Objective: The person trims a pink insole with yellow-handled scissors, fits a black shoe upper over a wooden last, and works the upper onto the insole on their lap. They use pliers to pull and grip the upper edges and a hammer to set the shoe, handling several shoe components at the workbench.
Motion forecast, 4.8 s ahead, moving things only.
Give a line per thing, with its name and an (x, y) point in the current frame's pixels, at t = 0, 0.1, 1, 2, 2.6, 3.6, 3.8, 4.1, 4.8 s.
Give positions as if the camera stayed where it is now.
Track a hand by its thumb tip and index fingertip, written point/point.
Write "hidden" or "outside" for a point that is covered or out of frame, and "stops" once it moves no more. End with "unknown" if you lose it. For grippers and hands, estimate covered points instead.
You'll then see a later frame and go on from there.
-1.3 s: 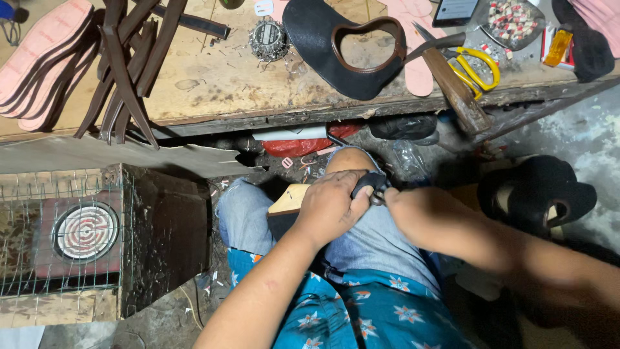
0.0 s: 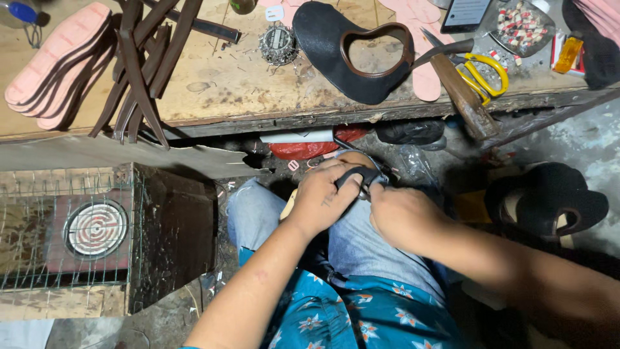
black shoe on last with pink insole: (353, 180) (353, 180) (352, 182) (351, 184) (351, 183) (326, 204) (316, 196) (312, 210) (320, 213)
metal pincer pliers: (366, 192) (369, 193) (367, 207) (391, 267) stops
wooden-handled hammer: (460, 92) (460, 92) (460, 92) (452, 85) (433, 198) (395, 209) (408, 184) (364, 191) (402, 163)
left hand: (358, 181)/(359, 173) (357, 182)/(356, 171) (361, 186)/(357, 176) (357, 196)/(348, 188) (355, 199)/(349, 191) (345, 178)/(341, 154) (312, 162)/(309, 135) (274, 147)/(315, 154) (271, 143)/(323, 155)
right hand: (377, 209)/(384, 201) (376, 210)/(381, 197) (352, 238)/(367, 236) (449, 125)/(474, 86) (409, 186)/(405, 193) (377, 162)/(375, 171) (397, 193)/(393, 159) (363, 201)/(366, 174) (351, 204)/(363, 187)

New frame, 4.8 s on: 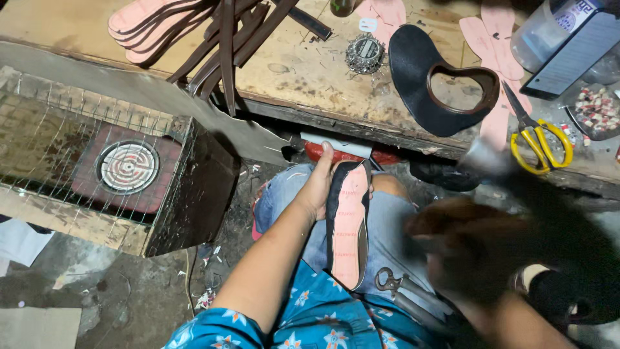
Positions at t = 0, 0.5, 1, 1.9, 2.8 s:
black shoe on last with pink insole: (348, 223) (349, 223) (329, 206) (294, 183) (308, 204)
metal pincer pliers: (409, 295) (409, 295) (409, 295) (409, 295) (389, 261)
wooden-handled hammer: (465, 204) (379, 226) (524, 131) (539, 138) (546, 163)
loose black shoe upper with brown trim: (431, 83) (431, 83) (508, 77) (508, 74) (538, 73)
left hand: (324, 143)/(368, 170) (329, 142)/(368, 167) (329, 171)/(333, 150) (292, 159)/(284, 142) (326, 221)/(319, 180)
right hand: (388, 225)/(402, 213) (382, 244)/(396, 237) (509, 157)/(538, 151) (517, 170)/(555, 151) (391, 274)/(380, 250)

